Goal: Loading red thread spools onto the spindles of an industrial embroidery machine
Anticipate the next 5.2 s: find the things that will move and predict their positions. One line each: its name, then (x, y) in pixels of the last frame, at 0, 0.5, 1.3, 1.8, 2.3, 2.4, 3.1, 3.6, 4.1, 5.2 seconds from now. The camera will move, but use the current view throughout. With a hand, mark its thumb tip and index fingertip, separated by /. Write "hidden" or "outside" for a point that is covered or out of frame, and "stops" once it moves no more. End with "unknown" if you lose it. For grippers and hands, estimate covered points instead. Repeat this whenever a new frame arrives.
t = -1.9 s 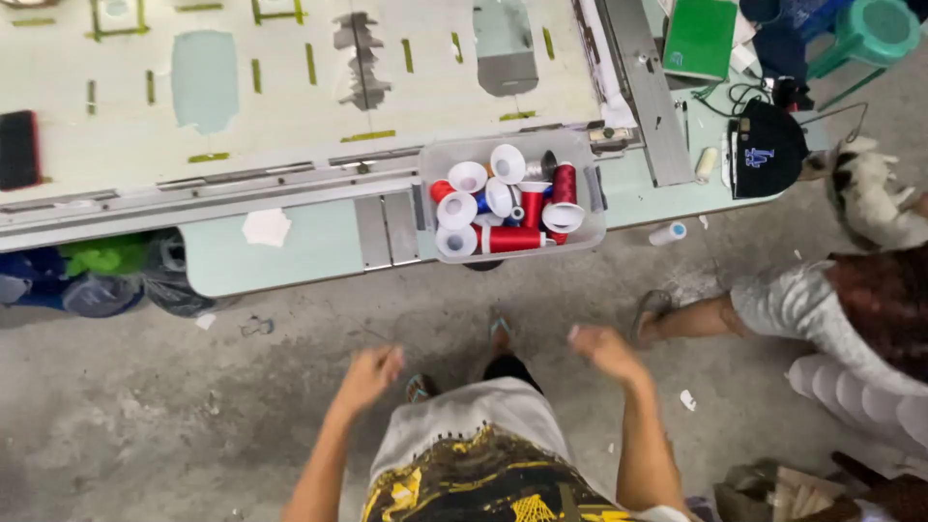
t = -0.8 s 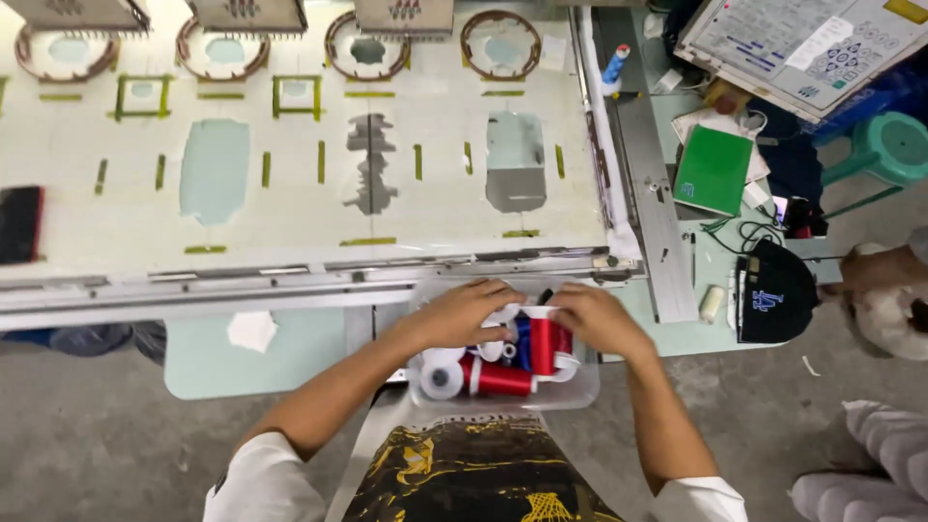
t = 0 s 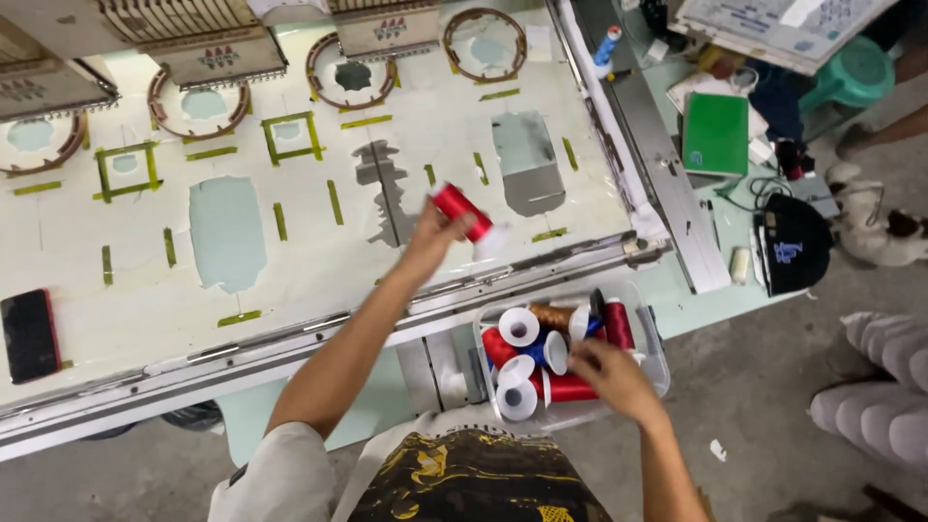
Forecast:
slim red thread spool: (463, 213) (407, 73) outside outside (505, 270) (504, 171) (499, 228) (500, 167) (378, 115) outside
left hand: (473, 217)/(459, 193) (403, 58)/(410, 57) (428, 7)/outside (461, 107)/(464, 127) (451, 186)/(460, 179) (443, 193)/(454, 191) (418, 196)/(431, 205) (357, 267)/(370, 251) (216, 353)/(220, 349) (147, 361)/(151, 377)
right hand: (570, 368)/(567, 359) (566, 384)/(572, 355) (524, 98)/outside outside (551, 259)/(507, 165) (532, 199)/(539, 137) (517, 247)/(505, 199) (563, 141)/(471, 150) (422, 152)/(392, 116) outside/(161, 510)

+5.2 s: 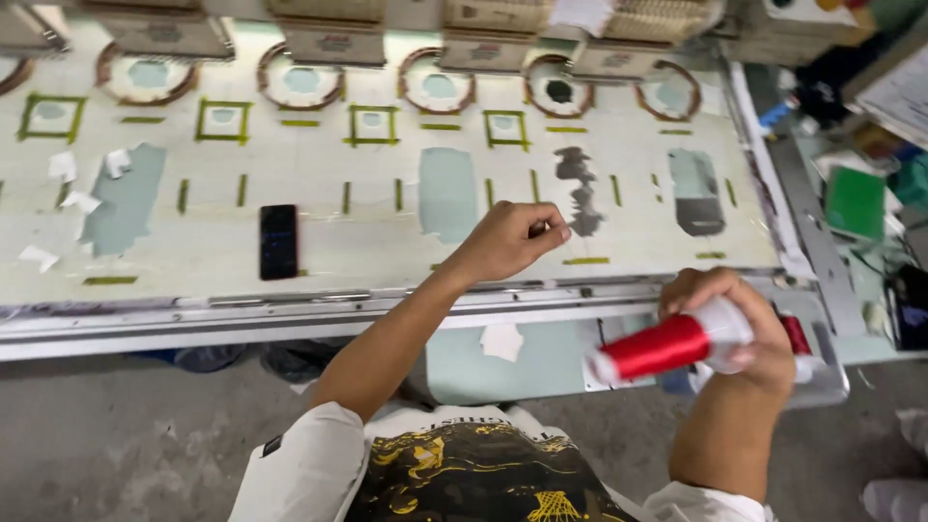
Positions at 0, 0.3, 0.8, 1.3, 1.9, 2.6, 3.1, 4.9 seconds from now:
slim red thread spool: (661, 348) (869, 492) outside outside outside outside (924, 209) outside
left hand: (567, 233)/(554, 248) (757, 343)/(755, 346) (697, 355)/(680, 342) outside (883, 268)/(868, 269) (838, 253)/(808, 261) (826, 274)/(800, 277) outside
right hand: (725, 353)/(688, 312) outside/(908, 449) outside outside outside outside outside outside

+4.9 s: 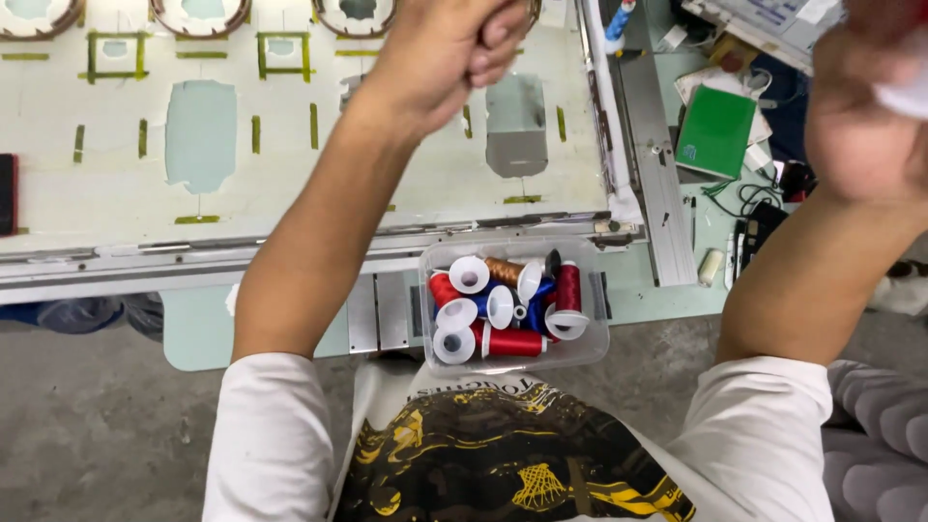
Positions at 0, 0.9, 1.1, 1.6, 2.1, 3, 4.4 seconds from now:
slim red thread spool: (896, 36) (451, 74) (385, 241) (416, 70) (384, 221) (371, 156) (450, 91)
left hand: outside/(516, 25) (355, 135)/(333, 169) (296, 98)/(290, 126) (335, 172)/(332, 175) (334, 137)/(336, 152) (351, 158)/(342, 132) (469, 316)/(480, 291)
right hand: outside (394, 135)/(410, 97) (332, 200)/(323, 153) (360, 93)/(385, 54) (370, 172)/(365, 147) (353, 137)/(354, 116) (580, 317)/(586, 304)

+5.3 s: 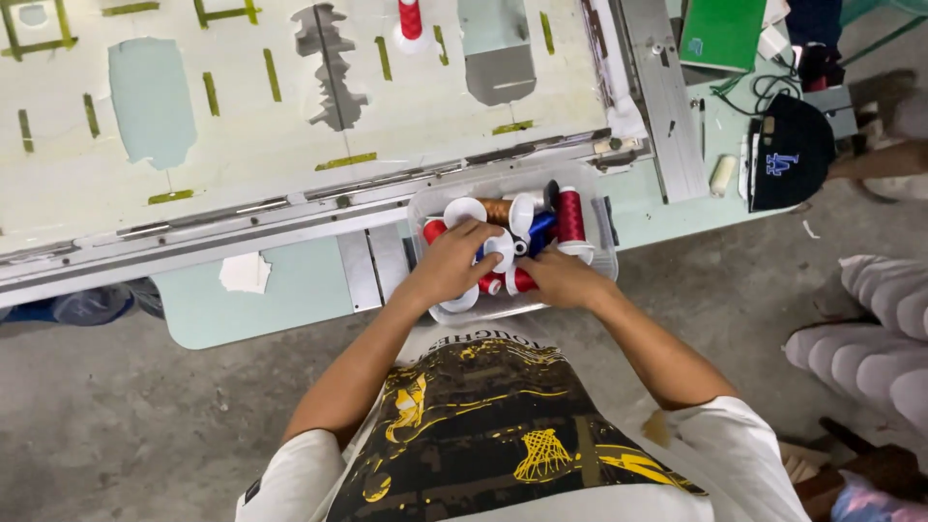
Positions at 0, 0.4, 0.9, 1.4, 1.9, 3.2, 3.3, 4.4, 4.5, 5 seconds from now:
red thread spool: (528, 278) (585, 226) outside (109, 52) (332, 32) (371, 34) stops
red thread spool: (435, 235) (435, 235) (435, 235) (435, 235) (435, 235) (435, 235) (435, 235) (455, 237) (459, 233) (406, 184)
left hand: (497, 259)/(504, 236) (521, 230)/(528, 187) (447, 204)/(470, 214) (174, 152)/(189, 76) (293, 227)/(308, 217) (247, 207)/(260, 206) (271, 224)/(285, 222) (456, 245)/(463, 231) (453, 241)/(451, 233) (336, 187)/(370, 172)
right hand: (529, 299)/(517, 271) (604, 259)/(576, 213) (637, 60)/outside (213, 118)/outside (347, 45)/(364, 12) (459, 79)/(478, 43) (505, 120)/(525, 94) (533, 235)/(531, 221) (531, 231)/(527, 205) (438, 187)/(429, 149)

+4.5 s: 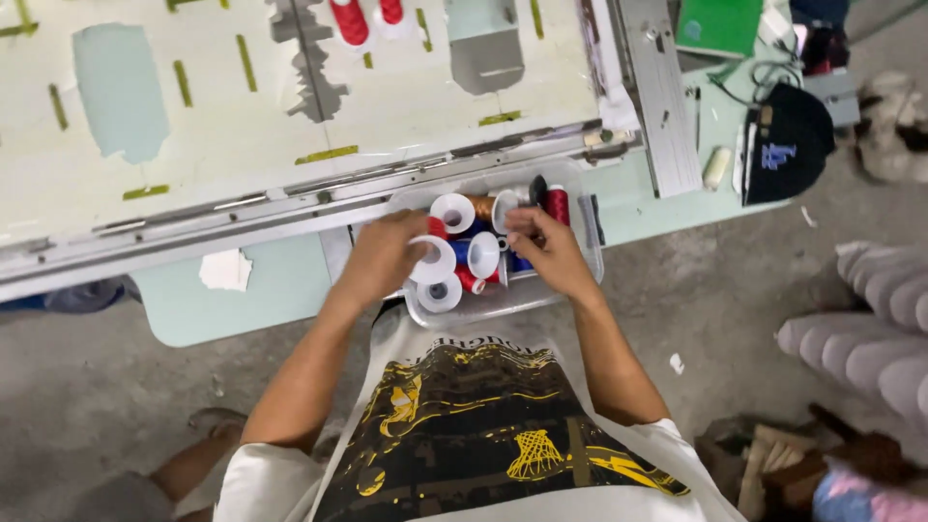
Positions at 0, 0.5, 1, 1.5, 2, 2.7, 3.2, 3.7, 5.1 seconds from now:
red thread spool: (434, 239) (373, 196) (163, 221) (134, 98) (63, 11) (18, 23) (149, 188) (214, 145) (89, 55)
left hand: (428, 248)/(425, 239) (298, 199)/(333, 183) (221, 230)/(208, 209) (191, 176)/(211, 180) (49, 111)/(57, 111) outside (81, 208)/(109, 205) (222, 234)/(238, 239) outside/(8, 166)
right hand: (507, 237)/(505, 209) (403, 200)/(394, 159) (155, 177)/(155, 169) (129, 71)/(141, 53) outside (74, 58)/(42, 10) (122, 174)/(117, 146) (237, 169)/(246, 136) (109, 63)/(137, 61)

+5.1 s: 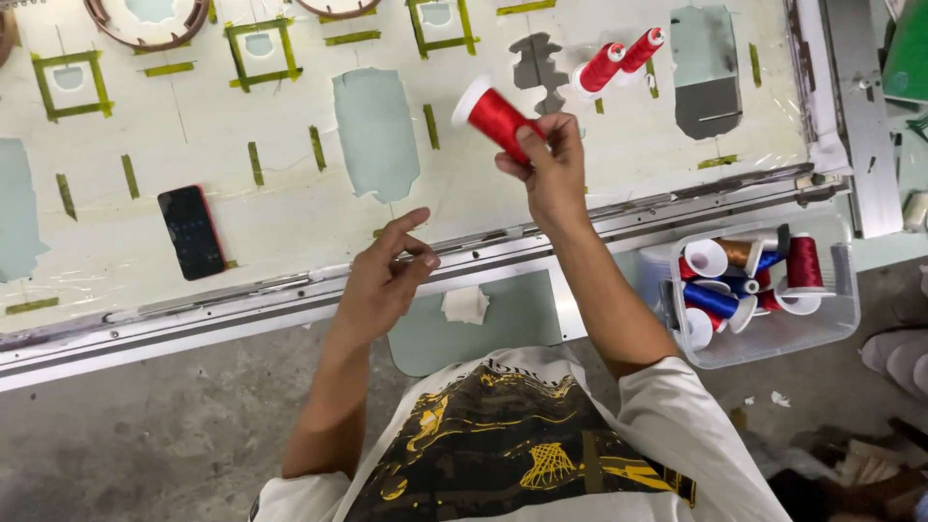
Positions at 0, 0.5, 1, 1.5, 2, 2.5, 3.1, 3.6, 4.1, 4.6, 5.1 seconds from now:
red thread spool: (500, 120) (482, 193) (468, 190) (504, 198) (560, 241) (799, 255) outside outside outside (603, 243) (460, 212)
left hand: (425, 256)/(426, 225) (447, 234)/(458, 241) (432, 217)/(442, 231) (398, 195)/(402, 196) (444, 197)/(461, 208) (668, 318)/(672, 316) outside outside (902, 340)/(899, 335) (569, 256)/(576, 255) (477, 236)/(454, 198)
right hand: (522, 129)/(538, 126) (512, 185)/(499, 160) (495, 158)/(490, 149) (499, 182)/(494, 169) (584, 207)/(569, 179) (851, 246)/(809, 218) outside outside outside (602, 223)/(608, 205) (492, 165)/(486, 139)

